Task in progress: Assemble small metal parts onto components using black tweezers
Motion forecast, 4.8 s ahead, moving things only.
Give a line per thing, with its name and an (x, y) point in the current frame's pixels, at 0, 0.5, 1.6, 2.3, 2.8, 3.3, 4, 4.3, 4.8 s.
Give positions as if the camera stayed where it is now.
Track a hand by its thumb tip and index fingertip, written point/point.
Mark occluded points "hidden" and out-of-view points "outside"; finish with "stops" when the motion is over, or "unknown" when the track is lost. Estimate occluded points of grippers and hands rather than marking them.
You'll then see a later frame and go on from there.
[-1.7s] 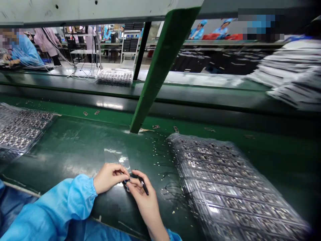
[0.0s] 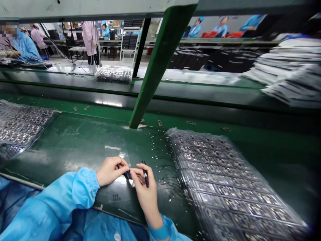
black tweezers: (145, 175) (144, 195) (139, 196) (145, 195) (150, 183) (148, 182) stops
small circuit board with thin wire: (127, 174) (107, 204) (114, 206) (114, 207) (121, 185) (122, 185) (122, 184) (122, 183) (123, 181)
left hand: (127, 167)/(127, 169) (109, 197)/(107, 201) (116, 199)/(114, 203) (117, 199)/(113, 203) (126, 178)/(122, 178) (126, 178)/(122, 180) (127, 178)/(122, 180) (128, 176)/(121, 180) (129, 175)/(122, 179)
right hand: (134, 170)/(138, 167) (134, 190)/(131, 189) (128, 192)/(132, 198) (131, 192)/(135, 198) (141, 177)/(143, 181) (138, 176)/(143, 181) (140, 174)/(144, 180) stops

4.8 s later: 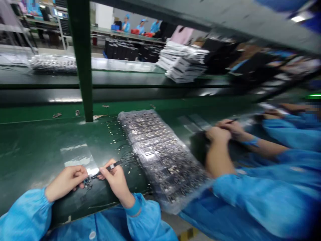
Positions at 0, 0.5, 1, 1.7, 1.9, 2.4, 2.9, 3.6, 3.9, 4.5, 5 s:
black tweezers: (107, 169) (106, 172) (106, 172) (106, 171) (106, 171) (107, 168) (110, 169) (109, 182) (112, 186) (112, 177) (111, 170)
small circuit board with thin wire: (88, 182) (88, 187) (88, 187) (88, 186) (88, 186) (88, 185) (88, 186) (83, 190) (81, 193) (80, 189) (82, 189)
left hand: (91, 173)/(87, 180) (90, 177)/(88, 180) (89, 177)/(87, 180) (89, 176)/(87, 180) (90, 176)/(87, 180) (89, 176)/(87, 180) (89, 176)/(88, 180) (90, 179)/(89, 179) (91, 180)/(90, 184) (89, 175)/(87, 178) (89, 176)/(89, 177)
right hand: (100, 167)/(105, 169) (97, 171)/(102, 173) (96, 171)/(101, 174) (97, 170)/(102, 173) (97, 170)/(102, 173) (101, 165)/(105, 169) (104, 169)/(105, 170) (104, 182)/(102, 184) (104, 187)/(100, 189) (105, 178)/(104, 177) (105, 167)/(106, 171)

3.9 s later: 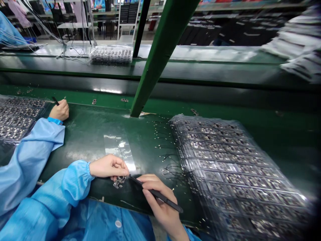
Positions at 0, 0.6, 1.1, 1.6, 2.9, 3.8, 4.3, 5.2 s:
black tweezers: (156, 193) (155, 183) (154, 174) (152, 171) (156, 175) (142, 179) (143, 180) (152, 174)
small circuit board with thin wire: (119, 181) (119, 178) (119, 178) (119, 179) (120, 175) (124, 173) (125, 173) (125, 177)
left hand: (131, 175)/(127, 177) (129, 169)/(125, 170) (128, 169)/(127, 170) (128, 171)/(127, 172) (128, 166)/(126, 167) (129, 166)/(128, 165) (129, 167)/(126, 166) (128, 168)/(125, 169)
right hand: (144, 189)/(142, 189) (146, 180)/(145, 178) (148, 168)/(147, 172) (143, 166)/(145, 170) (149, 169)/(149, 174) (131, 174)/(133, 178) (132, 175)/(134, 180) (142, 169)/(144, 173)

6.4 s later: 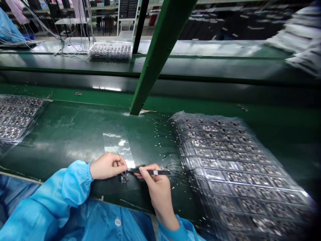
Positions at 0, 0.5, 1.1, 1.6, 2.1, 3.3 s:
small circuit board with thin wire: (124, 177) (124, 177) (124, 177) (123, 171) (126, 176) (127, 176)
right hand: (140, 167)/(142, 171) (140, 167)/(143, 172) (140, 167)/(142, 172) (148, 165)/(144, 166) (129, 171)/(132, 169) (131, 169)/(134, 165)

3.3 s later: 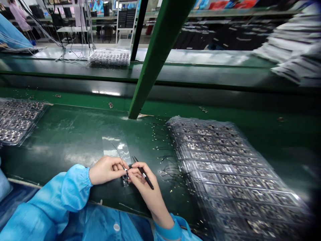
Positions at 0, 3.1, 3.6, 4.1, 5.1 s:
black tweezers: (143, 173) hidden hidden (142, 174) (148, 168)
left hand: (124, 172)/(127, 171) (268, 226)/(246, 220) (249, 193)/(253, 198) (124, 169)/(124, 177) (131, 161)/(128, 164)

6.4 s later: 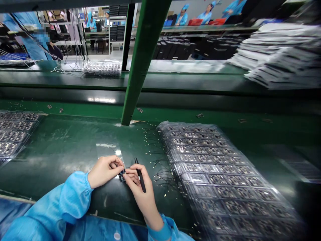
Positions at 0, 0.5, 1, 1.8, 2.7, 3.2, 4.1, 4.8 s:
black tweezers: (140, 176) (141, 177) (139, 178) (133, 192) (131, 192) (143, 187) (141, 186) (140, 185)
small circuit board with thin wire: (122, 175) (123, 178) (122, 178) (105, 208) (106, 207) (115, 194) stops
left hand: (123, 168)/(123, 168) (124, 170)/(124, 170) (124, 169)/(123, 172) (106, 199)/(104, 204) (107, 198)/(105, 204) (118, 186)/(116, 187) (119, 183)/(117, 187) (118, 181)/(116, 184)
right hand: (125, 174)/(131, 169) (127, 173)/(130, 170) (126, 173)/(129, 168) (119, 192)/(123, 193) (120, 190)/(125, 194) (134, 182)/(136, 187) (130, 182)/(134, 187) (130, 179)/(133, 184)

